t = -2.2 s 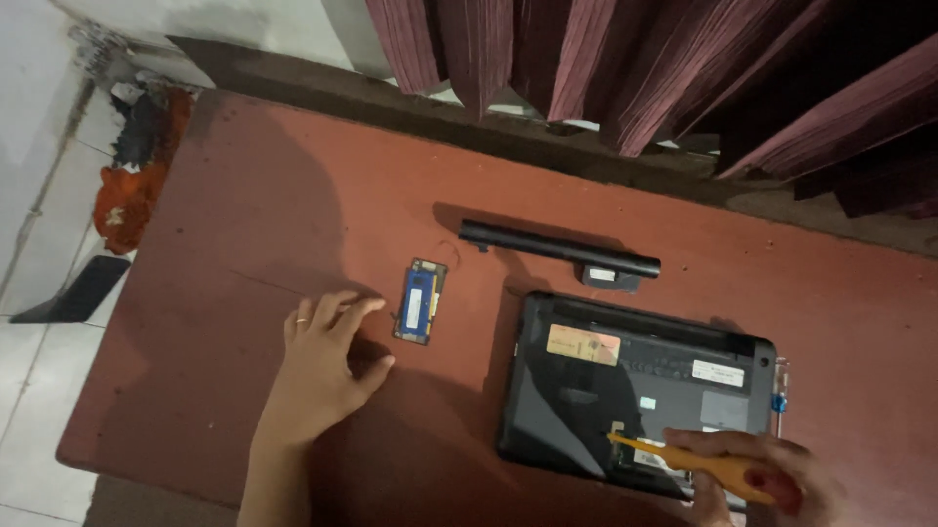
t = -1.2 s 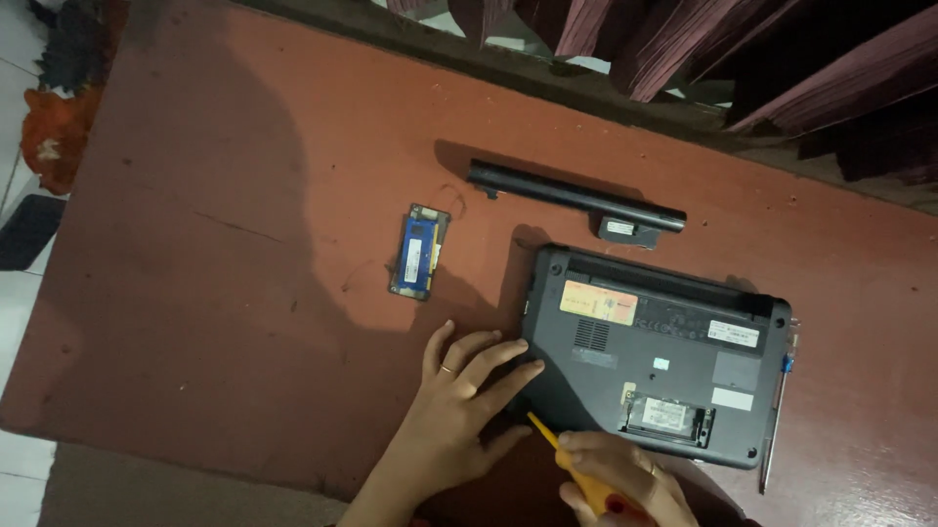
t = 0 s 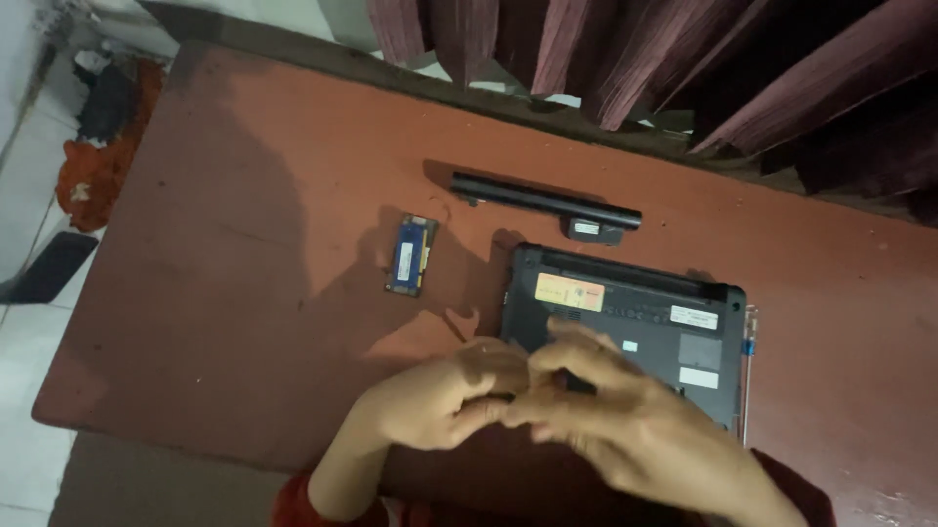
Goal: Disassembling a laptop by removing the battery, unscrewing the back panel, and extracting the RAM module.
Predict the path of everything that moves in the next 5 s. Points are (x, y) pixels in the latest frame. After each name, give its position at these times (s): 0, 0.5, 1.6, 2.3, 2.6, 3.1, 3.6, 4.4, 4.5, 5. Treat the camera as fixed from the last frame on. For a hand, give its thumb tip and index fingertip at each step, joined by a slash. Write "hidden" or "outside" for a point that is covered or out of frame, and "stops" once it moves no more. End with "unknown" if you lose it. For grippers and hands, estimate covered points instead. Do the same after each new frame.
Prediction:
yellow screwdriver with red cap: (534, 424) (557, 423) (559, 413) (559, 439) (550, 430) (553, 437) (549, 437) (559, 444) (554, 447) (557, 410)
left hand: (522, 408)/(533, 413) (546, 413)/(545, 408) (528, 423)/(554, 409) (537, 434)/(555, 407) (530, 430)/(539, 423) (529, 435)/(548, 411) (546, 448)/(554, 397) (541, 438)/(553, 414) (541, 437)/(549, 415) (542, 425)/(552, 403)
right hand: (549, 437)/(504, 426) (535, 449)/(499, 400) (561, 431)/(530, 394) (542, 471)/(523, 432) (553, 461)/(533, 416) (554, 459)/(521, 421) (543, 462)/(526, 413) (547, 473)/(529, 419) (544, 458)/(523, 415) (559, 451)/(536, 422)

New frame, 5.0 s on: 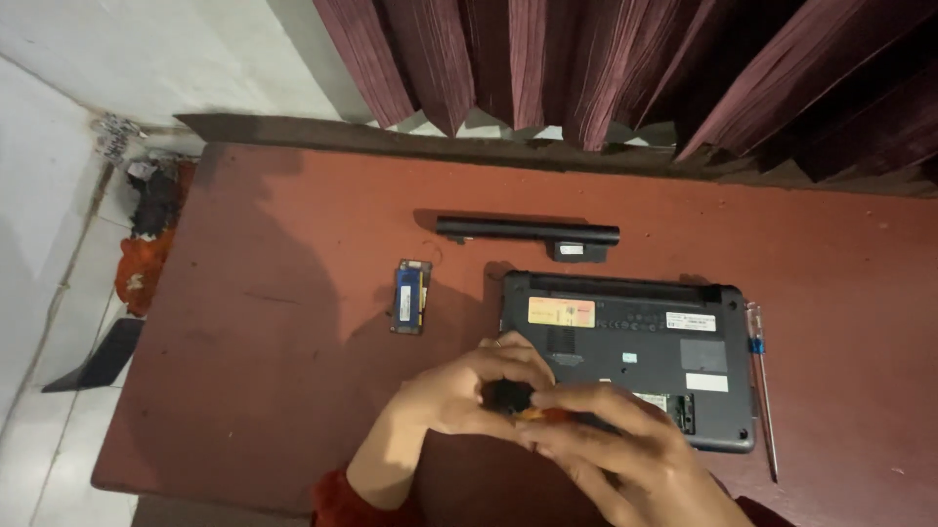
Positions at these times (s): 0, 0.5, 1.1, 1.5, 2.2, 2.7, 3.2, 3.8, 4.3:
yellow screwdriver with red cap: (539, 416) (540, 410) (525, 427) (534, 418) (593, 414) (751, 377) (775, 395) (761, 389) (752, 382)
left hand: (536, 436)/(546, 414) (528, 431)/(557, 406) (530, 441)/(537, 414) (534, 422)/(531, 402) (517, 424)/(512, 398) (476, 389)/(476, 383) (409, 369)/(407, 366) (425, 371)/(424, 375) (423, 377)/(426, 379)
right hand: (547, 457)/(518, 428) (536, 442)/(522, 382) (525, 453)/(502, 401) (538, 434)/(533, 396) (612, 432)/(612, 422) (763, 392)/(793, 354) (770, 323)/(767, 304) (756, 332)/(757, 304) (759, 333)/(753, 309)

